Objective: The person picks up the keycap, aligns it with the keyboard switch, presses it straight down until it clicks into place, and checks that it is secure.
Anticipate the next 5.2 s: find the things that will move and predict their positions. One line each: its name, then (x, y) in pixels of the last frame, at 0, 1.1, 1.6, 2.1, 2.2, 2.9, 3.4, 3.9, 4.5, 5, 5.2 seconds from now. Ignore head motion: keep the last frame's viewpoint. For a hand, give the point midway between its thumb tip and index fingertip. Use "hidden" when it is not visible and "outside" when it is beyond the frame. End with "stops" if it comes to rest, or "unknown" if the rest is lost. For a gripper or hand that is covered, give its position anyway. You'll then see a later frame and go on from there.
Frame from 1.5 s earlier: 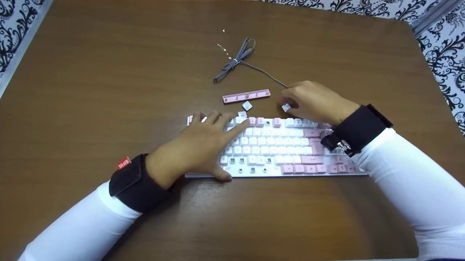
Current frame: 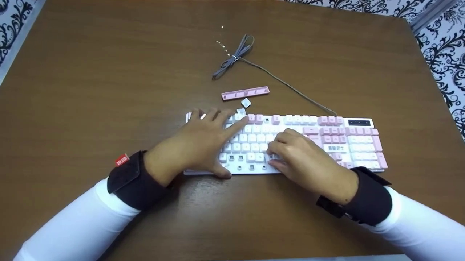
white keycap: (241, 112) (241, 112) (241, 112) (241, 112) (241, 112) (241, 112) (241, 108) (241, 104) (249, 107) (260, 129) (260, 134)
right hand: (271, 161) (271, 162) (270, 161) (268, 141) (266, 130) (242, 113) (237, 109) (239, 108) (250, 112) (261, 131) (261, 137)

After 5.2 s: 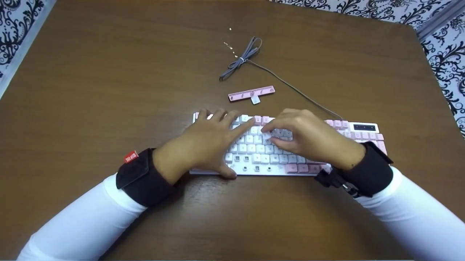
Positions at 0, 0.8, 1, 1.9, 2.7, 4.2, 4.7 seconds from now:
white keycap: (267, 135) (271, 139) (271, 140) (241, 158) (238, 158) hidden (238, 158)
right hand: (268, 138) (271, 144) (271, 144) (240, 162) (237, 162) (237, 162) (246, 149)

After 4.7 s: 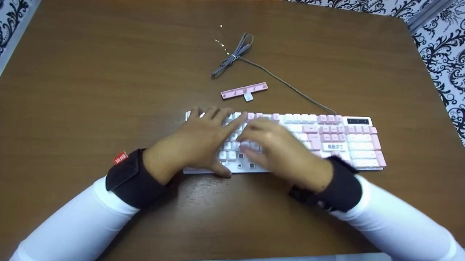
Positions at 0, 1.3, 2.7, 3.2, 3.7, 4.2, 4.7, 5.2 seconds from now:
white keycap: (248, 96) (247, 95) (261, 88) (269, 102) (269, 125) (267, 137) (268, 136) (272, 139)
right hand: (240, 147) (246, 99) (260, 96) (271, 107) (271, 129) (268, 142) (268, 142) (273, 143)

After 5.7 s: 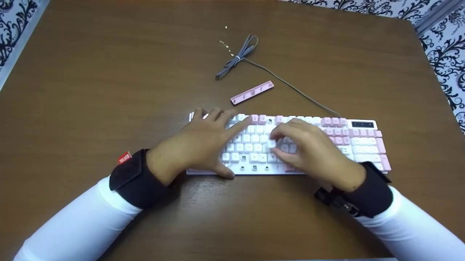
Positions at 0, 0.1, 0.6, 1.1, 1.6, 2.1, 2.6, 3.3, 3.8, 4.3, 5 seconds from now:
white keycap: (272, 144) (265, 147) (248, 155) (246, 156) stops
right hand: (273, 147) (267, 151) (251, 159) (248, 161) stops

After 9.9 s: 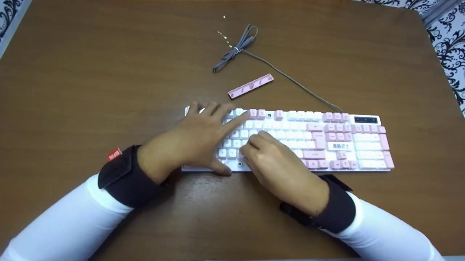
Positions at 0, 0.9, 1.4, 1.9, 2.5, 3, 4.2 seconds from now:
white keycap: (246, 152) (260, 146) stops
pink spacebar keycap: (251, 86) (251, 86) (251, 86) (254, 84) (245, 82) (246, 77) (253, 107)
left hand: (242, 145) (244, 146) (256, 87) (251, 90) (239, 80) (246, 83) (256, 112)
right hand: (244, 156) (282, 141) (292, 142) (291, 135) stops

